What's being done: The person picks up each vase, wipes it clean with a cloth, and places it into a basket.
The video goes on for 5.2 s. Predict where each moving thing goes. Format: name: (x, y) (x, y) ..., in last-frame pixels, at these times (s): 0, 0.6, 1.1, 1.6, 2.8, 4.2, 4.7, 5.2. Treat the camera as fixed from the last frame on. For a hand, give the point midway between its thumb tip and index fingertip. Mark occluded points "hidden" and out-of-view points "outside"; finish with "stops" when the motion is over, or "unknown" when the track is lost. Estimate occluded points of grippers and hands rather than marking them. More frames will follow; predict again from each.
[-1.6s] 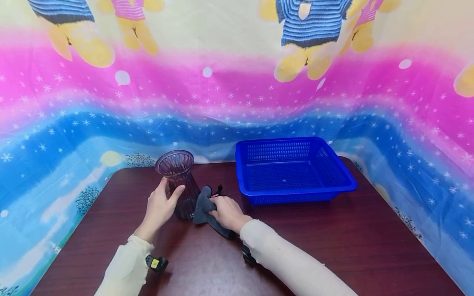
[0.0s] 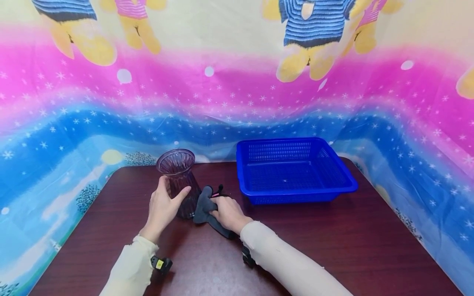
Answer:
dark gray cloth: (207, 209) (206, 210) (206, 209) (206, 209) (200, 196) (199, 195) (202, 204) (204, 208)
right hand: (210, 209) (209, 209) (209, 209) (209, 210) (203, 192) (203, 193) (206, 202) (209, 210)

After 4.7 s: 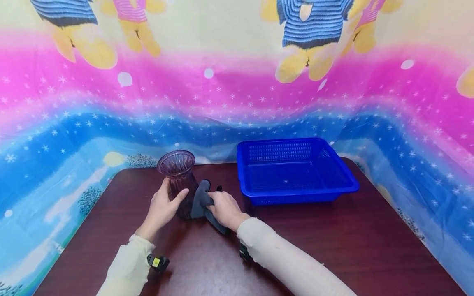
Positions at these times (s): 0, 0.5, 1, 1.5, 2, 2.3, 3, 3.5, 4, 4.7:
dark gray cloth: (203, 205) (205, 209) (206, 209) (206, 207) (202, 201) (199, 196) (198, 193) (202, 202) (205, 208) (205, 209)
right hand: (206, 203) (210, 211) (210, 212) (208, 208) (204, 198) (202, 193) (201, 189) (205, 200) (210, 211) (210, 211)

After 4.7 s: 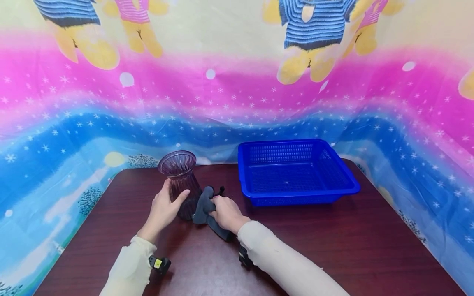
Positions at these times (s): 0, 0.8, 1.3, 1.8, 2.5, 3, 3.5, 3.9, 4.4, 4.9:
dark gray cloth: (206, 210) (203, 202) (199, 195) (197, 192) (201, 203) (205, 209) (206, 211) (206, 211) (204, 206) (200, 198)
right hand: (211, 212) (207, 202) (202, 192) (200, 190) (206, 202) (210, 213) (211, 213) (210, 212) (206, 206) (203, 196)

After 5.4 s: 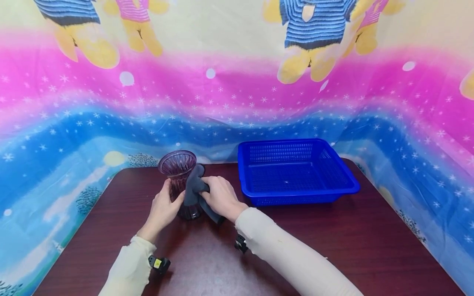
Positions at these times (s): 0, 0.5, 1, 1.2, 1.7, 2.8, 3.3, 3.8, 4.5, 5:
dark gray cloth: (198, 190) (198, 192) (201, 199) (202, 202) (204, 206) (206, 211) stops
right hand: (200, 188) (200, 190) (204, 197) (205, 199) (208, 207) (211, 212) stops

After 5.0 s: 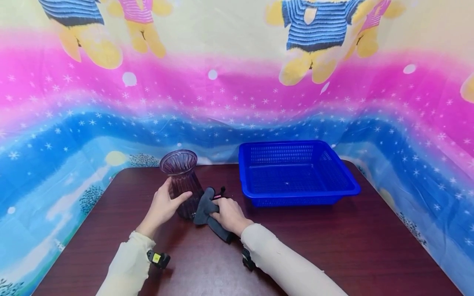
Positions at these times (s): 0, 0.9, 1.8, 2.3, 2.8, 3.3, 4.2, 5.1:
dark gray cloth: (207, 211) (206, 210) (202, 197) (199, 188) (201, 195) (205, 204) (206, 210) (207, 209)
right hand: (211, 211) (210, 211) (204, 193) (201, 186) (203, 192) (208, 204) (211, 211) (210, 209)

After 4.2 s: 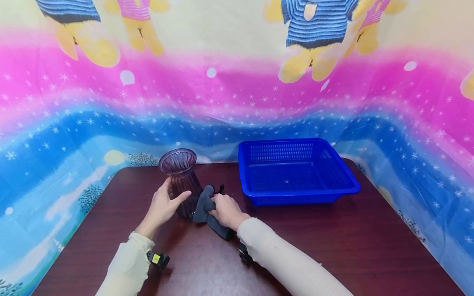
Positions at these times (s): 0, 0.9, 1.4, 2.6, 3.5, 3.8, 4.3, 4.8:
dark gray cloth: (206, 209) (207, 208) (205, 205) (199, 191) (199, 187) (199, 189) (201, 195) (205, 202)
right hand: (210, 210) (210, 209) (208, 204) (202, 188) (201, 184) (201, 185) (204, 193) (208, 201)

